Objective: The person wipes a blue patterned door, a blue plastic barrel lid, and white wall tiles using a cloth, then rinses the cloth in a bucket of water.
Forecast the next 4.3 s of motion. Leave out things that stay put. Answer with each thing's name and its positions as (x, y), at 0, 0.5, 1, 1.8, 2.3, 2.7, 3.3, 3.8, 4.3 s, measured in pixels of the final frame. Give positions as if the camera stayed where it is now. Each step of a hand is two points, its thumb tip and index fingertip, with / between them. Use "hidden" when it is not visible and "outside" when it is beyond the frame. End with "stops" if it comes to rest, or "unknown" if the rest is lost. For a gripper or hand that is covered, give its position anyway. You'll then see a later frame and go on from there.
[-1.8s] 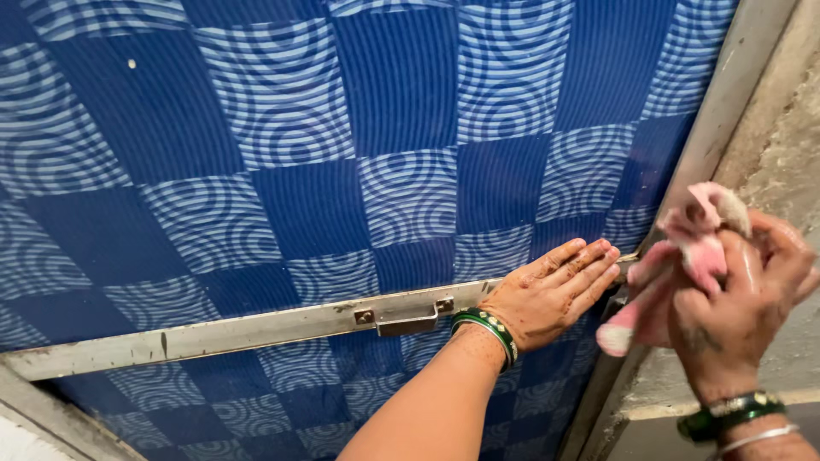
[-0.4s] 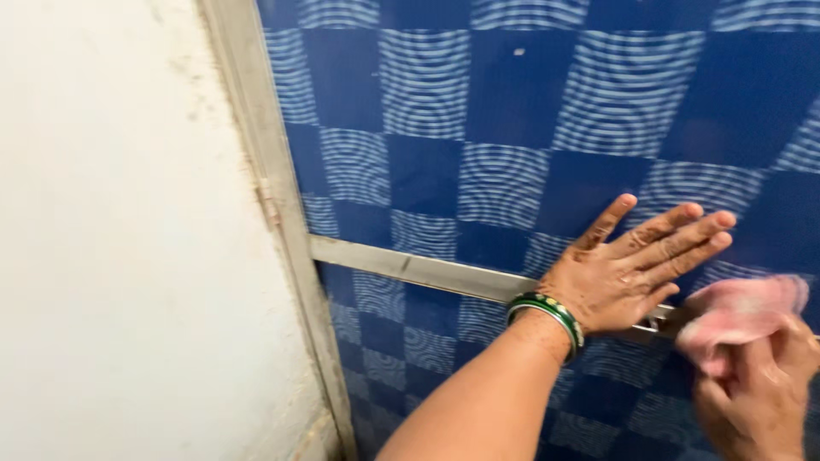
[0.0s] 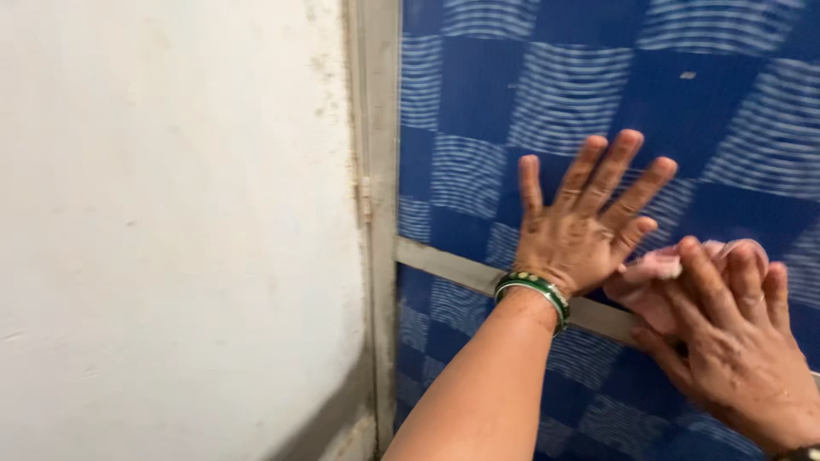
pink and white cloth: (679, 282) (548, 309) (581, 284) (524, 264) (550, 293) (702, 244) outside outside outside
left hand: (656, 231)/(665, 169) (609, 216)/(646, 167) (613, 215)/(650, 166) (625, 216)/(661, 164) (610, 202)/(655, 156) (623, 204)/(658, 151) outside outside outside
right hand: (638, 330)/(657, 270) (577, 335)/(546, 308) (521, 322)/(486, 290) (460, 299)/(417, 265) (570, 316)/(528, 287) (704, 288)/(663, 254) outside outside outside

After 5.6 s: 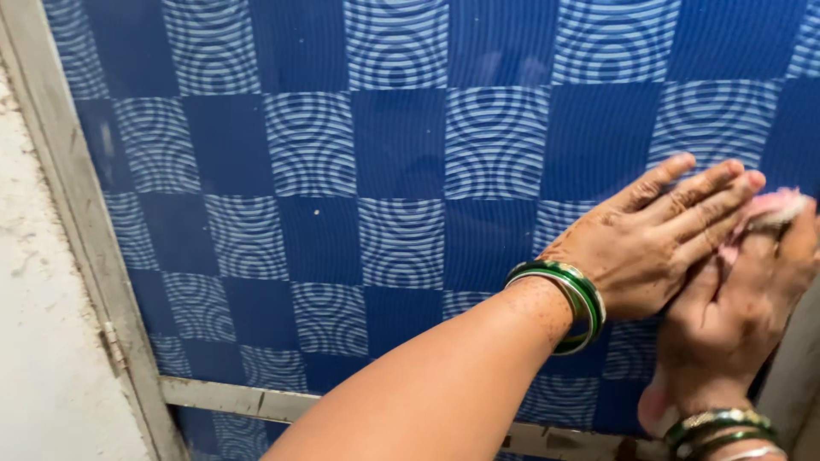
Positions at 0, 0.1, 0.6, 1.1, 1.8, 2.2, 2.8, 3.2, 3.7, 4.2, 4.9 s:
pink and white cloth: (766, 224) (746, 250) (725, 299) (778, 269) (794, 212) (786, 230) (788, 220) (715, 134) (418, 19) (239, 38) outside
left hand: (695, 243)/(744, 188) (704, 249)/(751, 196) (702, 254)/(747, 198) (690, 256)/(751, 200) (718, 278)/(745, 201) (716, 282)/(745, 201) (713, 283)/(741, 202) (656, 248)/(658, 152) (388, 130)/(352, 43) (273, 119)/(201, 53) (258, 118)/(173, 69)
right hand: (710, 249)/(758, 201) (703, 275)/(753, 229) (684, 319)/(710, 285) (732, 289)/(761, 255) (748, 250)/(777, 205) (739, 262)/(769, 222) (738, 262)/(771, 222) (681, 185)/(697, 140) (397, 87)/(394, 36) (244, 82)/(227, 39) outside

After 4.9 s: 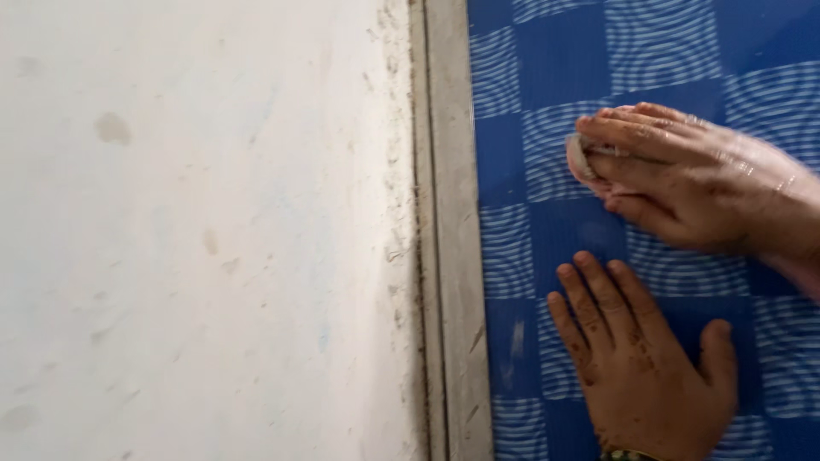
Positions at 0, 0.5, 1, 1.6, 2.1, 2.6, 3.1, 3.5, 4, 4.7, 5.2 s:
pink and white cloth: (602, 164) (783, 180) outside outside outside outside outside outside outside outside outside
left hand: (715, 316)/(604, 268) (729, 308)/(645, 243) outside outside outside outside outside outside outside outside outside
right hand: (614, 204)/(594, 164) (771, 208)/(754, 174) outside outside outside outside outside outside outside outside outside

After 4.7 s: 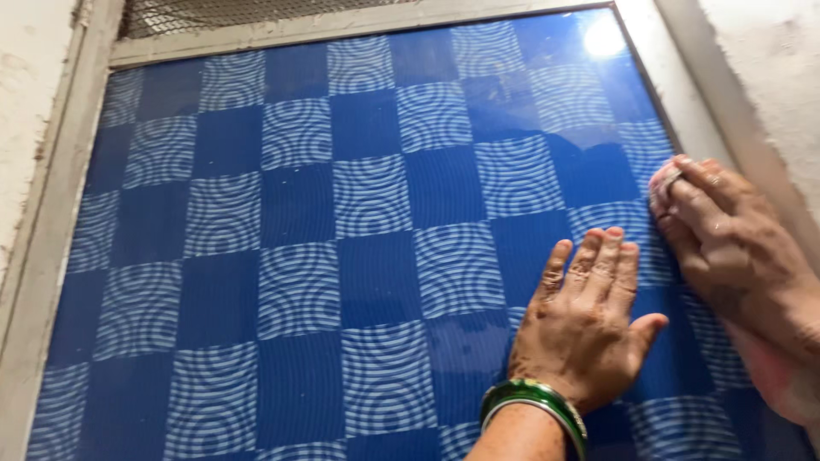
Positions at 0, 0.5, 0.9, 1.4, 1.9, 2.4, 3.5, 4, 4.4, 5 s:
pink and white cloth: (673, 192) (703, 276) (735, 323) outside outside outside hidden hidden hidden hidden
left hand: (660, 321)/(625, 245) (703, 365)/(680, 282) (740, 415)/(717, 332) outside outside outside unknown
right hand: (663, 211)/(661, 188) (704, 325)/(700, 280) (743, 371)/(736, 318) outside outside outside unknown

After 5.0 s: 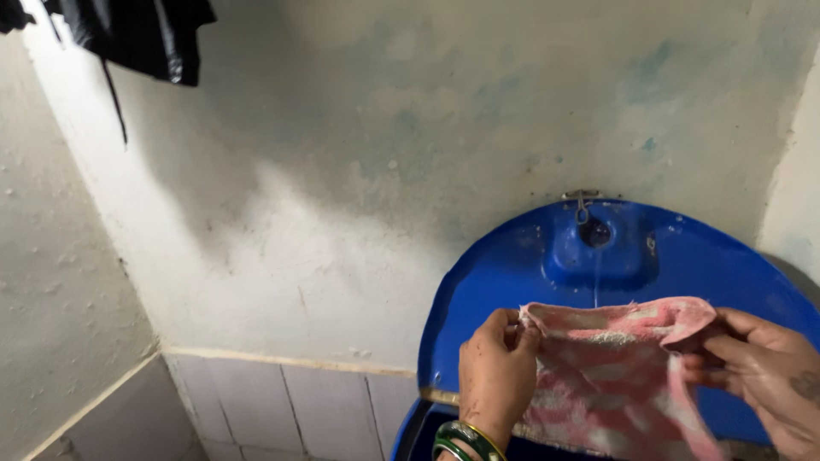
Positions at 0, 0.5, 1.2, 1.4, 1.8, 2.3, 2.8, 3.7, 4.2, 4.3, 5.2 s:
pink and white cloth: (615, 371) (568, 310) (552, 306) (535, 293) (515, 302) (499, 309) (512, 285) (539, 339) outside outside outside
blue plastic barrel lid: (615, 301) (615, 301) (615, 301) (615, 301) (615, 301) (615, 301) (524, 287) (485, 397) outside outside outside
left hand: (533, 318)/(524, 320) (558, 339)/(548, 301) (538, 340)/(516, 304) (520, 317)/(496, 286) (503, 328)/(481, 297) (488, 329)/(467, 303) (459, 259)/(458, 271) (464, 372)/(439, 328) outside outside outside
right hand: (697, 327)/(679, 319) (579, 332)/(582, 283) (548, 338)/(527, 303) (529, 319)/(508, 285) (509, 324)/(491, 296) (507, 324)/(482, 302) (518, 293)/(508, 270) (522, 328)/(521, 299) outside/(662, 430) outside/(681, 450) outside

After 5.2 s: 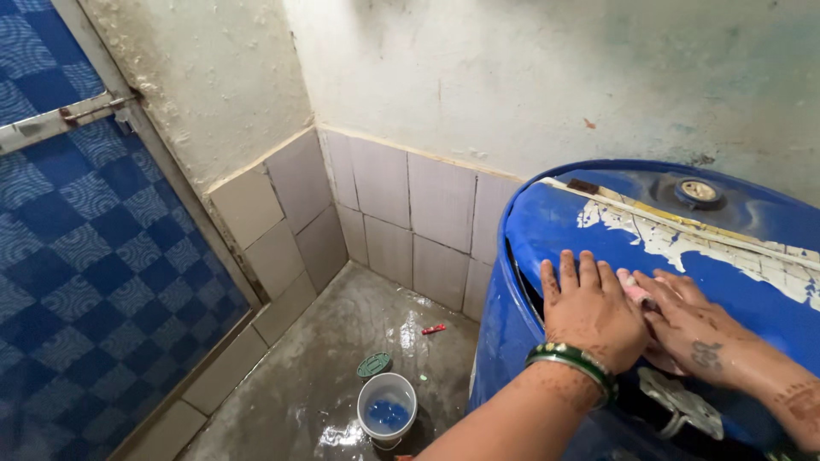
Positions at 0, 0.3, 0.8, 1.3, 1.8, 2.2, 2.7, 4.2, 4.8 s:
pink and white cloth: (643, 307) (696, 327) (703, 304) (719, 305) (804, 338) (780, 304) (713, 288) (593, 220) (592, 221)
blue plastic barrel lid: (673, 314) (709, 319) stops
left hand: (634, 291)/(599, 258) (708, 297)/(657, 253) (733, 310)/(662, 265) (701, 303)/(663, 266) (711, 309)/(663, 265) (704, 311)/(661, 267) (673, 291)/(620, 212) (615, 218)/(556, 200) (577, 213)/(525, 215)
right hand: (644, 326)/(629, 280) (702, 327)/(703, 307) (721, 299)/(704, 264) (746, 279)/(733, 268) (811, 345)/(812, 287) (767, 299)/(760, 279) (740, 259)/(719, 242) (571, 245)/(553, 207) (553, 265)/(531, 220)

